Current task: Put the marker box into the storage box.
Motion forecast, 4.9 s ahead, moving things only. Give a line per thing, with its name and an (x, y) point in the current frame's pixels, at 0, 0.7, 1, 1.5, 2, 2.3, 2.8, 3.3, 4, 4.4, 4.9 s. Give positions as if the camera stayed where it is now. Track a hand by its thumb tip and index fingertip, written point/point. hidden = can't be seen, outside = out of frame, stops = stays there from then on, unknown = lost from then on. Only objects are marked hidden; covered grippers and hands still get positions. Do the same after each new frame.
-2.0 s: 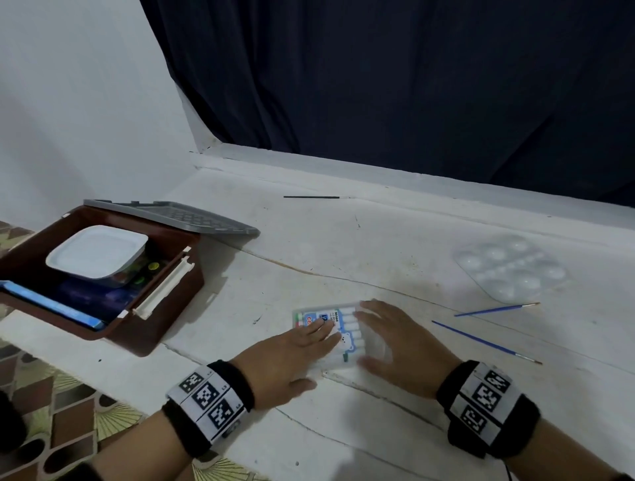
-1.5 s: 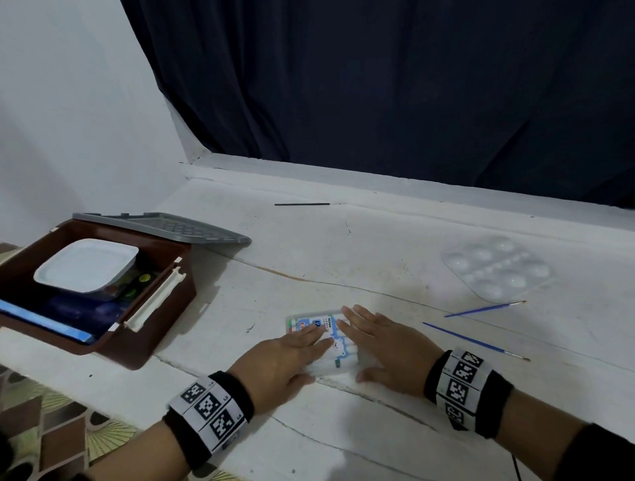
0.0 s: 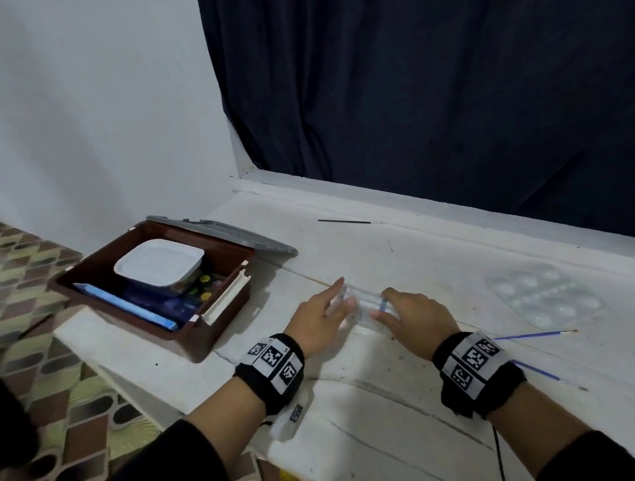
clear plastic marker box: (363, 306) (266, 258) (168, 255) (134, 254) (157, 260) (168, 262) (137, 260) (118, 266) (119, 269) (125, 269) (131, 267)
left hand: (357, 296)/(345, 278) (214, 261)/(225, 254) (148, 244)/(164, 244) (125, 262)/(150, 265) (114, 258)/(146, 255) (114, 258)/(141, 263) (122, 266)/(147, 265) (112, 273)/(145, 271) (106, 273)/(148, 270) (109, 270)/(138, 266) (187, 265)/(211, 262)
right hand: (372, 307)/(384, 308) (292, 272)/(296, 261) (210, 280)/(222, 258) (182, 291)/(176, 273) (184, 304)/(183, 298) (190, 313)/(202, 283) (158, 296)/(197, 276) (137, 304)/(182, 291) (132, 290)/(173, 310) (145, 292)/(164, 299) (290, 285)/(287, 275)

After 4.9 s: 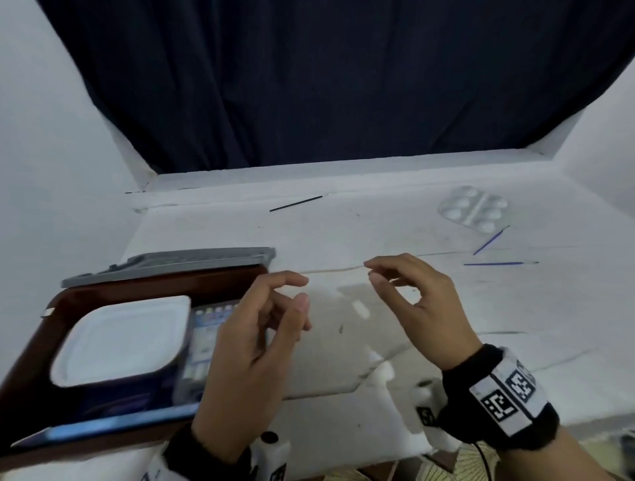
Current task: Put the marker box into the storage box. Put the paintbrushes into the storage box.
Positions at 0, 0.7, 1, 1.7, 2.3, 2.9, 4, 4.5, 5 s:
blue paintbrush: (501, 264) (506, 260) (514, 263) (528, 240) (495, 229) (431, 216) (457, 255) (496, 169) (430, 208)
blue paintbrush: (491, 240) (491, 240) (498, 235) (496, 246) (421, 202) (306, 202) (449, 244) (487, 170) (423, 209)
black paintbrush: (300, 202) (300, 202) (300, 202) (300, 202) (300, 202) (303, 202) (448, 247) (485, 171) (419, 197)
left hand: (302, 305)/(310, 289) (488, 235)/(483, 238) (501, 243)/(489, 238) (493, 252)/(483, 245) (412, 208)/(424, 198) (307, 202)/(304, 203) (453, 246)/(455, 255) (413, 203)/(439, 204) (363, 227)/(410, 214)
right hand: (374, 278)/(366, 269) (528, 260)/(522, 257) (528, 258)/(525, 259) (536, 232)/(536, 233) (496, 209)/(492, 218) (425, 195)/(419, 207) (447, 226)/(446, 238) (495, 129)/(476, 140) (421, 199)/(409, 214)

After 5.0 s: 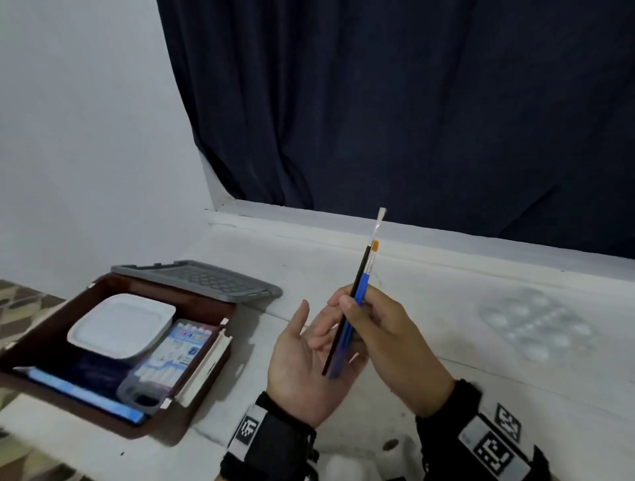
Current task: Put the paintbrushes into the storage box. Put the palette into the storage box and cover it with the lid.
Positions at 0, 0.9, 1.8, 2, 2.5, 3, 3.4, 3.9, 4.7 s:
blue paintbrush: (355, 309) (126, 293) (132, 323) (132, 319) (121, 316) (120, 319) (124, 328) stops
blue paintbrush: (352, 307) (125, 291) (131, 322) (131, 319) (120, 315) (119, 319) (122, 329) stops
black paintbrush: (352, 294) (111, 299) (129, 326) (134, 333) (129, 335) (130, 335) (125, 337) stops
left hand: (309, 303)/(351, 307) (27, 282)/(44, 262) (43, 308)/(57, 277) (51, 309)/(57, 277) (59, 315)/(63, 287) (59, 316)/(63, 296) (52, 323)/(67, 306) (195, 357)/(206, 344) (410, 336)/(399, 329)
right hand: (346, 297)/(334, 308) (106, 299)/(112, 313) (125, 327)/(143, 331) (118, 321)/(141, 316) (111, 320)/(120, 317) (107, 316)/(120, 310) (104, 305)/(122, 305) (271, 328)/(281, 337) (509, 356)/(518, 352)

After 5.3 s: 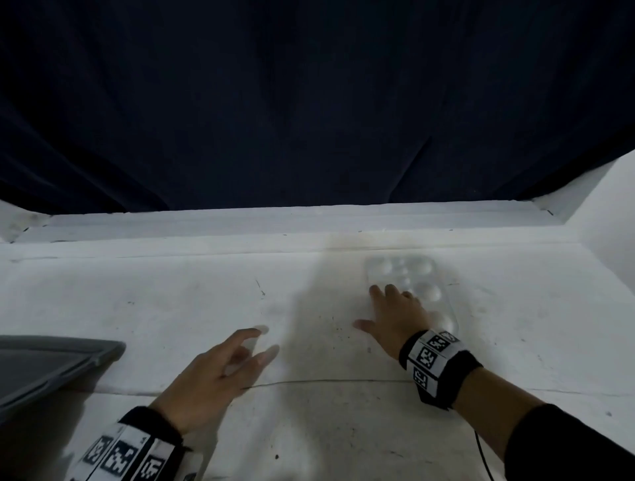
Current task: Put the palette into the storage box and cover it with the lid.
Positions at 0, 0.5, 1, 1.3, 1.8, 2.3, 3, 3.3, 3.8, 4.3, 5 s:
white paint palette: (409, 293) (373, 326) (257, 434) (115, 466) outside outside outside outside hidden hidden hidden
gray plastic lid: (40, 367) (40, 367) (40, 367) (40, 367) (40, 367) (40, 367) (10, 371) outside outside outside outside
left hand: (273, 364)/(274, 337) (228, 404)/(238, 375) outside outside unknown
right hand: (354, 317)/(374, 295) (364, 374)/(354, 332) (260, 429)/(244, 412) outside outside outside outside outside outside outside outside

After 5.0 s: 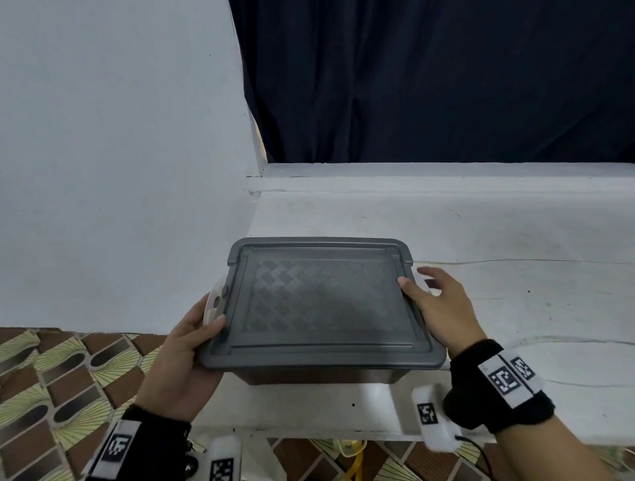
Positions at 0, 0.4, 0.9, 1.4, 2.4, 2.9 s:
gray plastic lid: (320, 300) (321, 300) (319, 301) (322, 263) (332, 183) (329, 175)
brown storage box: (320, 337) (320, 337) (318, 338) (322, 291) (333, 197) (330, 191)
left hand: (224, 317)/(234, 285) (221, 314)/(222, 279) (250, 316)/(238, 269) (258, 264)/(243, 226) (289, 173)/(278, 156) (287, 168)/(273, 164)
right hand: (398, 278)/(411, 269) (397, 274)/(406, 268) (377, 288)/(409, 258) (375, 248)/(388, 232) (369, 165)/(379, 161) (368, 159)/(379, 149)

